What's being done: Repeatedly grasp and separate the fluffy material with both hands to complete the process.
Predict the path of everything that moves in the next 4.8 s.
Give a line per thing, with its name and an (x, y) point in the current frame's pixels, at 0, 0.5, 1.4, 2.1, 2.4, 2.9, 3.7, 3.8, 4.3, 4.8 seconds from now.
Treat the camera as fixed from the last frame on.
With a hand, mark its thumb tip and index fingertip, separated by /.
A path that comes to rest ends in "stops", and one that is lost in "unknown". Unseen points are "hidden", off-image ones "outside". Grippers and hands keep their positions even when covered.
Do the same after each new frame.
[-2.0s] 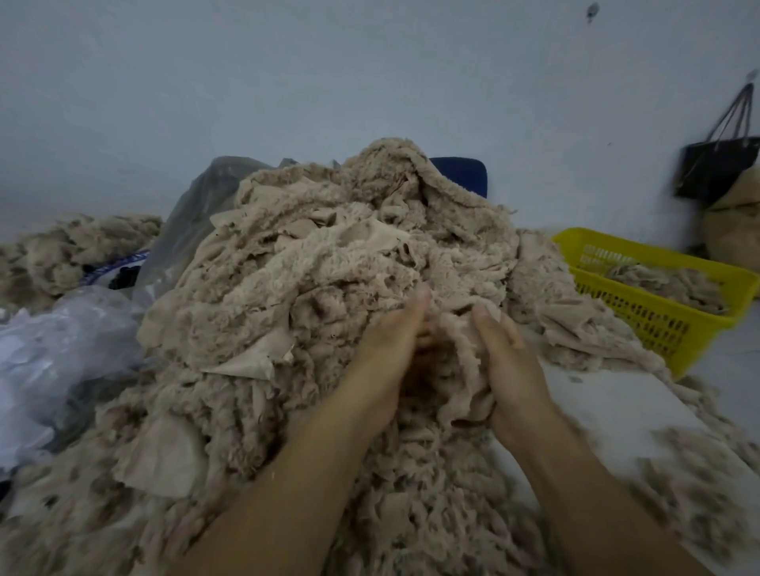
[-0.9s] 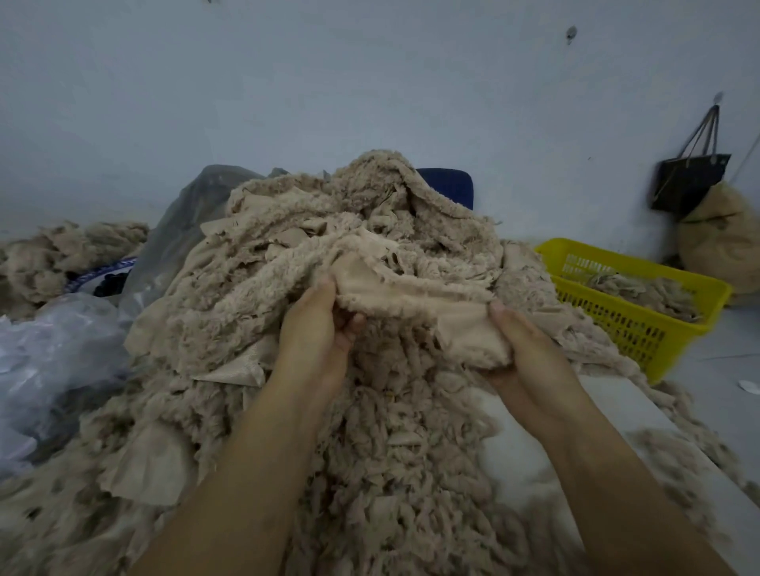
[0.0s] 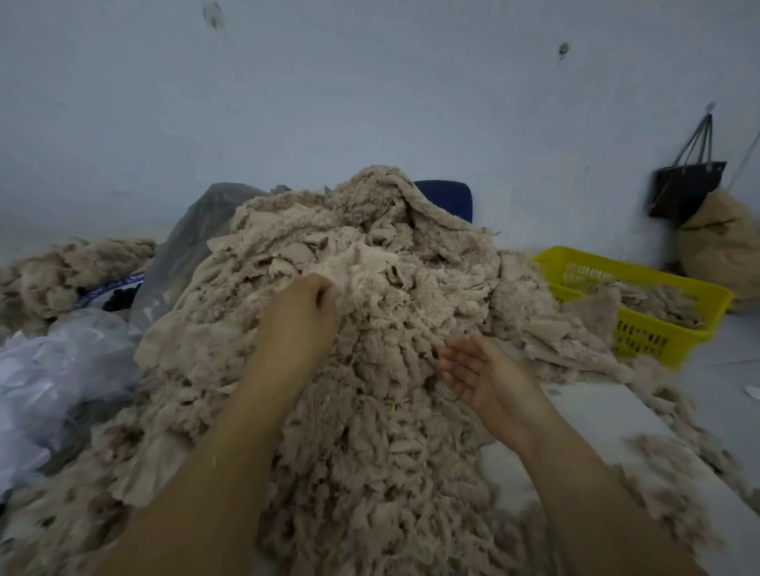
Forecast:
beige plush fabric piece: (594, 316) (558, 337) stops
beige plush fabric piece: (338, 285) (420, 320) (451, 373) (455, 350) (452, 361) (417, 349) (438, 365) (438, 364) (401, 349) (428, 354)
left hand: (328, 286)/(334, 299) (445, 359)/(446, 380) (445, 348)/(438, 382) (335, 301)/(330, 318) (354, 304)/(339, 327) (394, 289)/(408, 295) (439, 334)/(432, 370) (434, 343)/(431, 369) (378, 325)/(398, 327) (417, 318)/(435, 333)
right hand: (470, 334)/(444, 346) (436, 336)/(404, 351) (478, 329)/(449, 333) (495, 330)/(469, 318) (498, 333)/(459, 326) (436, 348)/(427, 354) (461, 335)/(468, 330) (455, 343)/(461, 333) (465, 344)/(454, 337) (404, 359)/(397, 337)

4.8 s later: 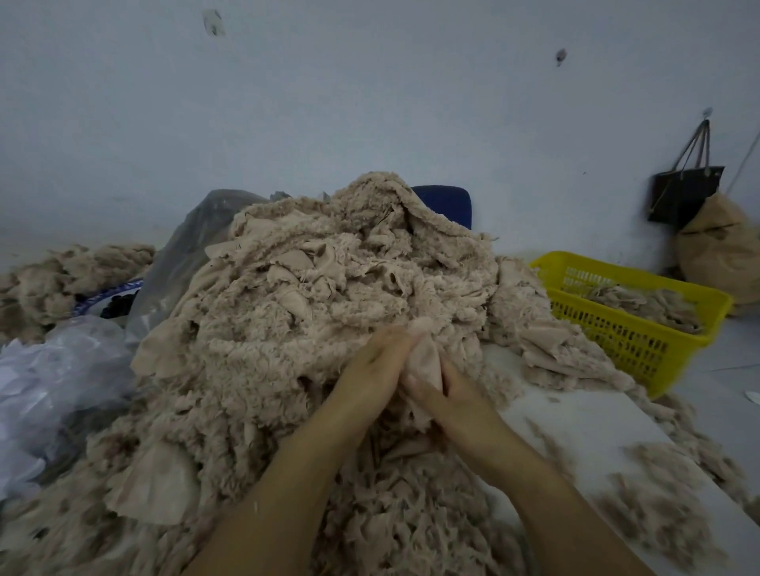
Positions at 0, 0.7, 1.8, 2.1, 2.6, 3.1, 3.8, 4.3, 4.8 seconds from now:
beige plush fabric piece: (423, 366) (581, 354) stops
beige plush fabric piece: hidden (413, 354) (425, 349) (465, 348) (416, 338) (383, 333) (379, 353) (392, 350) (433, 345)
left hand: (414, 327)/(432, 341) (400, 335)/(405, 347) (237, 328)/(254, 319) (373, 320)/(376, 337) (302, 279)/(331, 272) (415, 344)/(431, 359) (305, 320)/(309, 314) (377, 301)/(398, 311) (387, 282)/(405, 343)
right hand: (400, 368)/(394, 345) (419, 356)/(409, 343) (553, 354)/(554, 334) (530, 342)/(524, 346) (540, 333)/(509, 342) (421, 347)/(406, 352) (433, 352)/(425, 384) (418, 364)/(401, 356) (465, 333)/(474, 319)

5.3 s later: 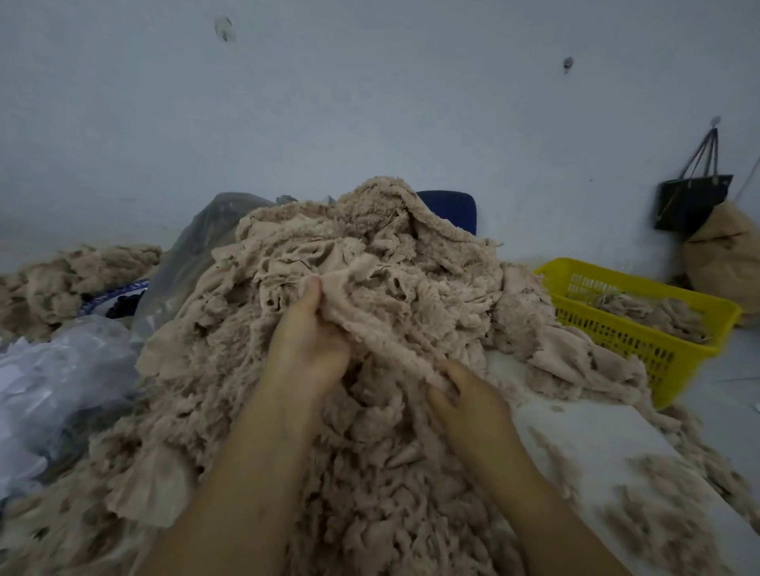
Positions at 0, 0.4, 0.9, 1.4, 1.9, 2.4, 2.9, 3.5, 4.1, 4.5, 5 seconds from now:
beige plush fabric piece: (380, 333) (441, 368) (415, 372) (415, 400) (416, 390) (410, 414) (405, 398) (392, 438) (405, 364) (384, 356) (303, 319)
left hand: (321, 275)/(350, 271) (447, 365)/(439, 377) (409, 357)/(422, 360) (393, 359)/(383, 344) (419, 327)/(427, 347) (434, 352)/(422, 361) (413, 338)/(422, 355) (434, 406)/(437, 404) (388, 306)/(391, 331) (350, 301)/(352, 315) (301, 250)/(310, 255)
right hand: (426, 382)/(425, 380) (462, 368)/(464, 340) (441, 389)/(428, 355) (434, 356)/(418, 342) (448, 344)/(425, 357) (466, 344)/(436, 370) (475, 336)/(466, 377) (507, 346)/(483, 364) (422, 367)/(412, 403) (412, 357)/(443, 408) (469, 345)/(489, 398)

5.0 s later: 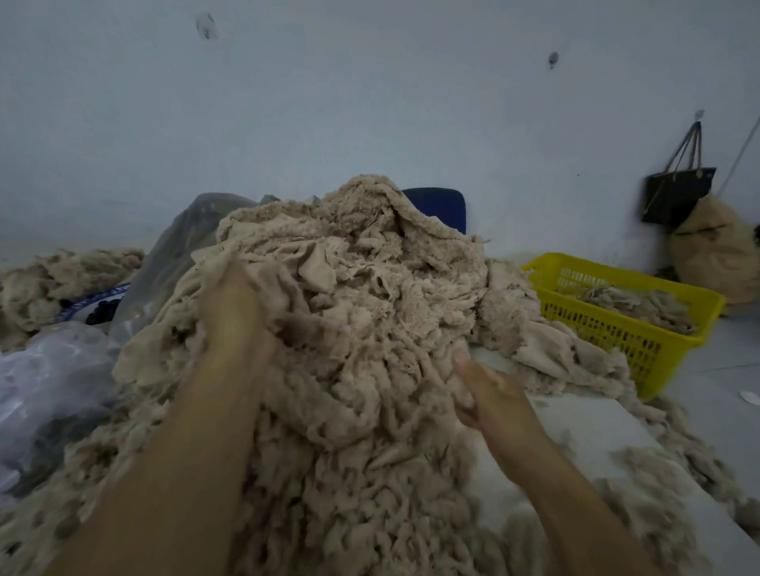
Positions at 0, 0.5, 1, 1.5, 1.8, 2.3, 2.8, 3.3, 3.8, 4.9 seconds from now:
beige plush fabric piece: (279, 321) (429, 354) (568, 353) stops
beige plush fabric piece: hidden hidden (305, 311) (286, 301) (366, 328) (413, 365) (400, 375) (288, 332) (318, 333) (425, 410)
left hand: (279, 250)/(290, 256) (430, 316)/(447, 351) (338, 341)/(334, 355) (298, 312)/(301, 334) (433, 375)/(444, 404) (382, 344)/(403, 340) (380, 323)/(397, 344) (295, 319)/(318, 320) (301, 309)/(318, 311) (329, 329)/(336, 341)
right hand: (447, 343)/(469, 396) (405, 366)/(394, 378) (429, 360)/(409, 374) (430, 363)/(407, 384) (406, 344)/(383, 352) (452, 324)/(428, 332) (422, 331)/(408, 366) (510, 326)/(486, 353) (420, 361)/(405, 385) (475, 326)/(431, 348)

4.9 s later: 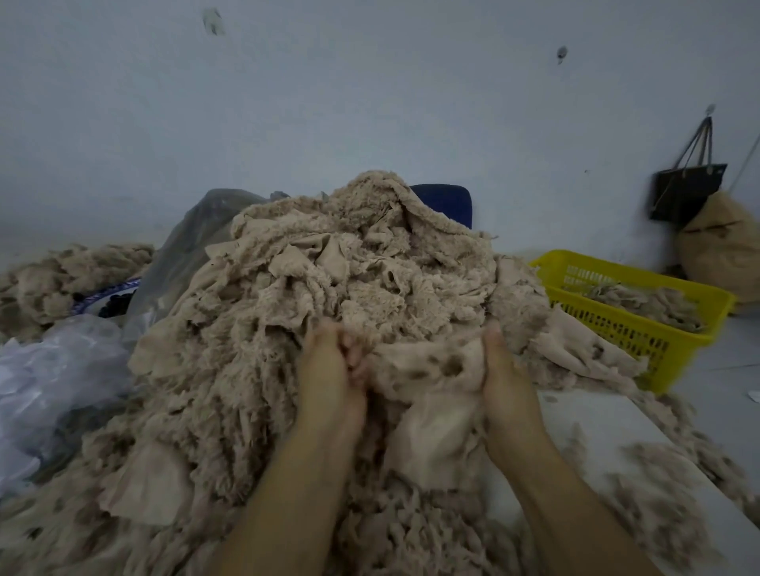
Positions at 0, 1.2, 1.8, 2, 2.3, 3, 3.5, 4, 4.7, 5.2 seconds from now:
beige plush fabric piece: (437, 404) (454, 397) (437, 406) (434, 400) (445, 405) (614, 349) hidden hidden hidden hidden
beige fluffy fabric scrap: hidden hidden hidden hidden hidden (360, 326) (454, 380) (408, 367) (346, 348) (464, 340)
left hand: (341, 323)/(348, 334) (402, 336)/(404, 362) (384, 310)/(382, 315) (365, 300)/(365, 325) (453, 360)/(437, 373) (369, 325)/(363, 332) (454, 360)/(452, 394) (338, 305)/(361, 316) (346, 300)/(352, 314) (437, 332)/(436, 331)
right hand: (487, 321)/(443, 343) (494, 321)/(453, 327) (453, 342)/(424, 347) (472, 331)/(441, 340) (460, 333)/(439, 329) (478, 333)/(449, 342) (459, 336)/(429, 348) (450, 334)/(430, 342) (474, 327)/(430, 347) (468, 325)/(448, 333)

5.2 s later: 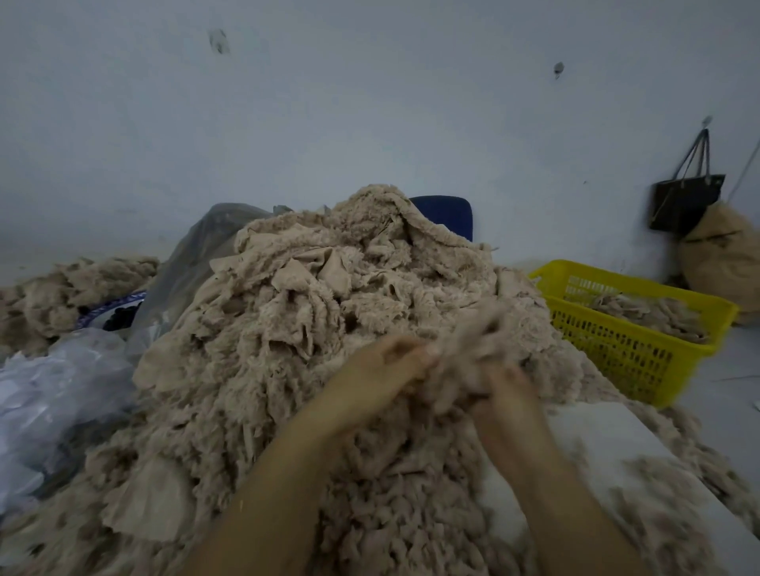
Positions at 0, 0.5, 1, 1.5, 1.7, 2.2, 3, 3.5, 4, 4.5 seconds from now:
beige fluffy fabric scrap: (465, 354) (601, 369) hidden hidden hidden hidden hidden hidden hidden hidden
beige fluffy fabric strip: hidden (401, 324) (445, 399) (452, 400) (437, 380) (410, 382) (446, 389) (349, 347) (421, 394) (569, 355)
left hand: (438, 346)/(437, 345) (382, 308)/(392, 315) (427, 344)/(438, 374) (424, 355)/(429, 380) (467, 389)/(454, 421) (378, 313)/(391, 315) (446, 364)/(438, 365) (319, 307)/(355, 303) (429, 370)/(433, 387) (432, 363)/(446, 362)
right hand: (468, 339)/(449, 347) (474, 349)/(433, 361) (443, 360)/(426, 359) (478, 353)/(459, 364) (444, 363)/(419, 382) (422, 377)/(398, 395) (463, 346)/(433, 344) (464, 346)/(485, 390) (428, 359)/(408, 354) (515, 342)/(472, 352)

